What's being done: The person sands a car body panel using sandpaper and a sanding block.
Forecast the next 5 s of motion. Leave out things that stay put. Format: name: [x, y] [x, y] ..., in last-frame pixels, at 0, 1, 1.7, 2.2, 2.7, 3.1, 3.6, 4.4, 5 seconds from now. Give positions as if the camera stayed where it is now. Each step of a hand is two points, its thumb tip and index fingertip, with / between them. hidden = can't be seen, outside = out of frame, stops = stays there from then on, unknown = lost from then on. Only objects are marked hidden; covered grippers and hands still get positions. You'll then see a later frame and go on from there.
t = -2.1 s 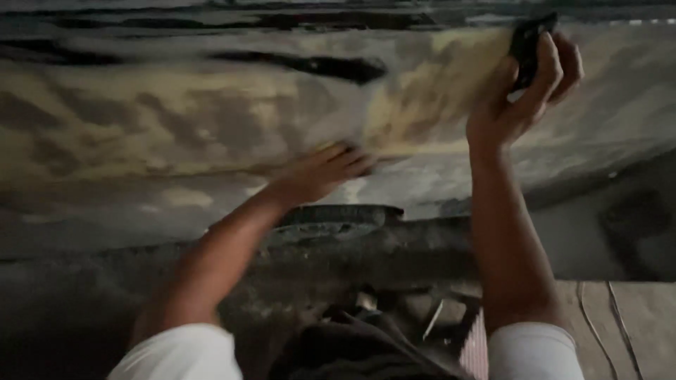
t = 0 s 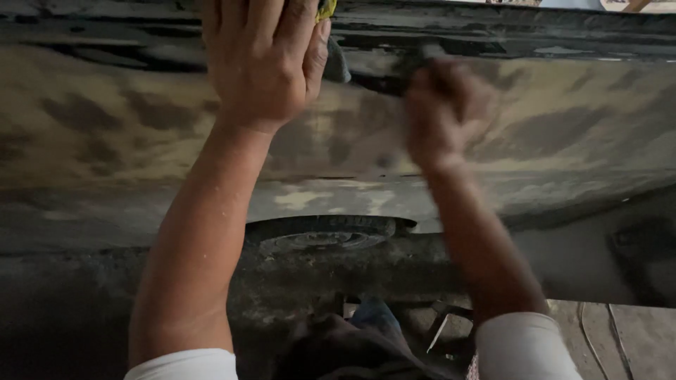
dark sanding block wrapped in sandpaper: [425, 65] [443, 76] [344, 114] [371, 96] [445, 78] [439, 119] [432, 147] [489, 56] [480, 75]
right hand: [400, 99]/[402, 92] [370, 137]/[369, 130] [345, 141]/[334, 118] [360, 118]/[361, 110] [426, 107]/[432, 103] [417, 141]/[410, 123] [428, 148]/[421, 151] [445, 123]/[439, 117] [454, 107]/[457, 98]

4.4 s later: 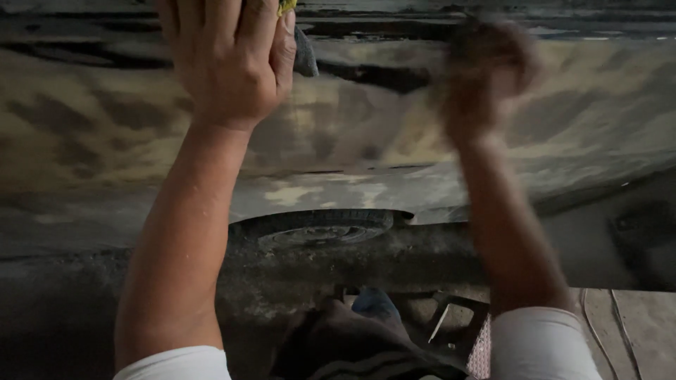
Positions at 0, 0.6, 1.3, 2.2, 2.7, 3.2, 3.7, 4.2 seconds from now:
dark sanding block wrapped in sandpaper: [470, 44] [466, 64] [396, 150] [625, 69] [603, 43] [539, 72] [510, 51] [513, 39]
grey and yellow rag: [287, 25] [290, 31] [343, 28] [466, 54] [412, 66] [486, 25] [439, 25] [393, 26]
left hand: [279, 23]/outside [280, 27]/outside [350, 62]/[351, 13] [502, 83]/[523, 42] [412, 111]/[433, 80] [479, 25]/outside unknown
right hand: [429, 116]/[423, 109] [441, 99]/[444, 89] [413, 158]/[406, 146] [626, 83]/[630, 72] [582, 73]/[595, 65] [505, 102]/[513, 91] [479, 78]/[482, 71] [473, 81]/[475, 67]

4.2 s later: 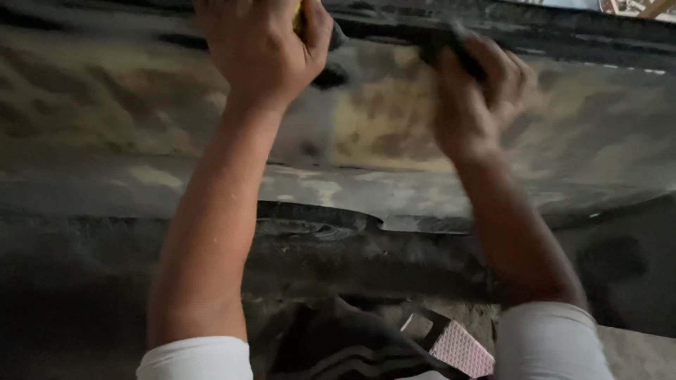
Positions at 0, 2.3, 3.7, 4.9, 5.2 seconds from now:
dark sanding block wrapped in sandpaper: [452, 51] [474, 141] [447, 103] [420, 169] [529, 92]
grey and yellow rag: [313, 19] hidden [396, 29] [401, 37] [400, 38]
right hand: [413, 89]/[415, 75] [497, 135]/[494, 136] [471, 112]/[472, 104] [433, 176]/[422, 166] [501, 142]/[485, 140]

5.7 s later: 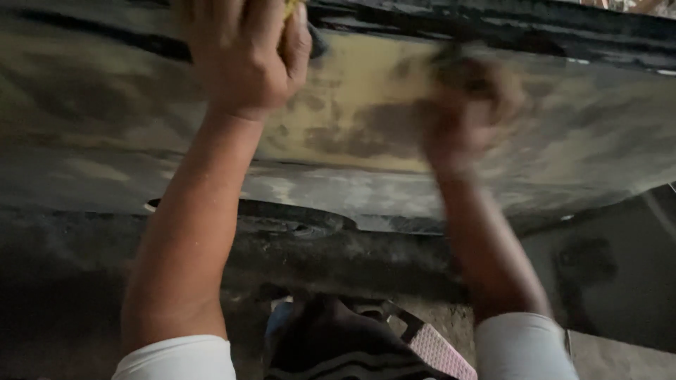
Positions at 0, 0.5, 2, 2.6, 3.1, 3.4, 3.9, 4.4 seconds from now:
dark sanding block wrapped in sandpaper: [461, 68] [368, 34] [315, 86] [325, 40] [299, 56] [208, 144] [226, 114] [226, 69]
grey and yellow rag: [296, 23] outside outside outside outside outside outside outside
left hand: [293, 22]/outside outside [97, 6]/outside [93, 8]/outside [88, 6]/outside [85, 11]/outside [90, 8]/outside [78, 10]/outside
right hand: [412, 120]/[412, 105] [341, 66]/[352, 51] [295, 97]/[300, 97] [309, 97]/[301, 83] [292, 77]/[287, 71] [223, 152]/[209, 140] [256, 141]/[250, 128] [262, 96]/[260, 82]

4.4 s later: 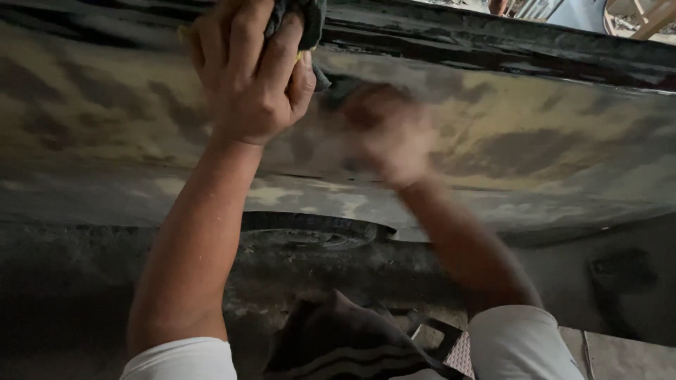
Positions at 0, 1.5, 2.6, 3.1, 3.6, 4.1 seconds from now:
dark sanding block wrapped in sandpaper: [346, 99] [454, 100] [452, 102] [451, 114] [412, 145] [369, 146]
grey and yellow rag: [298, 30] [289, 25] [288, 23] [284, 26] [282, 21] [188, 20]
left hand: [290, 58]/[297, 16] [299, 63]/[296, 24] [300, 62]/[292, 25] [294, 63]/[290, 24] [297, 60]/[282, 22] [216, 68]/[205, 25]
right hand: [378, 124]/[379, 111] [434, 113]/[441, 103] [442, 122]/[442, 116] [442, 124]/[447, 119] [417, 159]/[413, 151] [383, 146]/[384, 130]

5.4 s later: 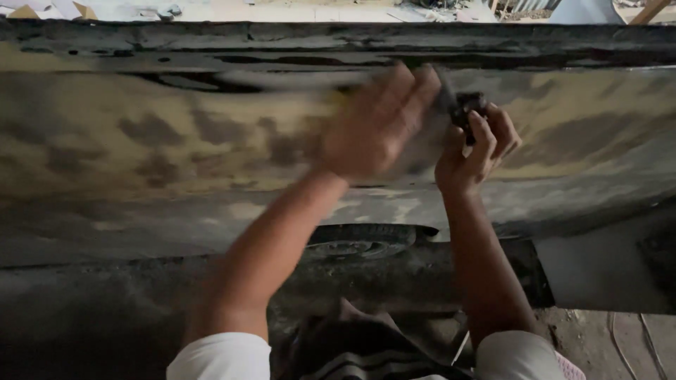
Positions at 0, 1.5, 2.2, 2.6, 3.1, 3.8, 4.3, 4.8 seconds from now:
dark sanding block wrapped in sandpaper: [468, 113] [327, 158] [377, 81] [311, 175] [296, 176] [347, 145] [317, 178] [407, 93]
grey and yellow rag: [407, 93] [135, 19] [129, 19] [135, 22] [130, 22] [144, 25] [147, 31] [305, 77]
left hand: [405, 118]/[418, 85] [160, 58]/[146, 6] [148, 50]/outside [150, 47]/[128, 1] [148, 47]/[129, 1] [160, 41]/outside [160, 47]/[131, 0] [314, 120]/[313, 79]
right hand: [460, 125]/[473, 111] [339, 165]/[326, 156] [361, 103]/[362, 97] [327, 181]/[317, 171] [310, 190]/[302, 178] [358, 152]/[354, 150] [328, 180]/[326, 169] [406, 110]/[409, 94]

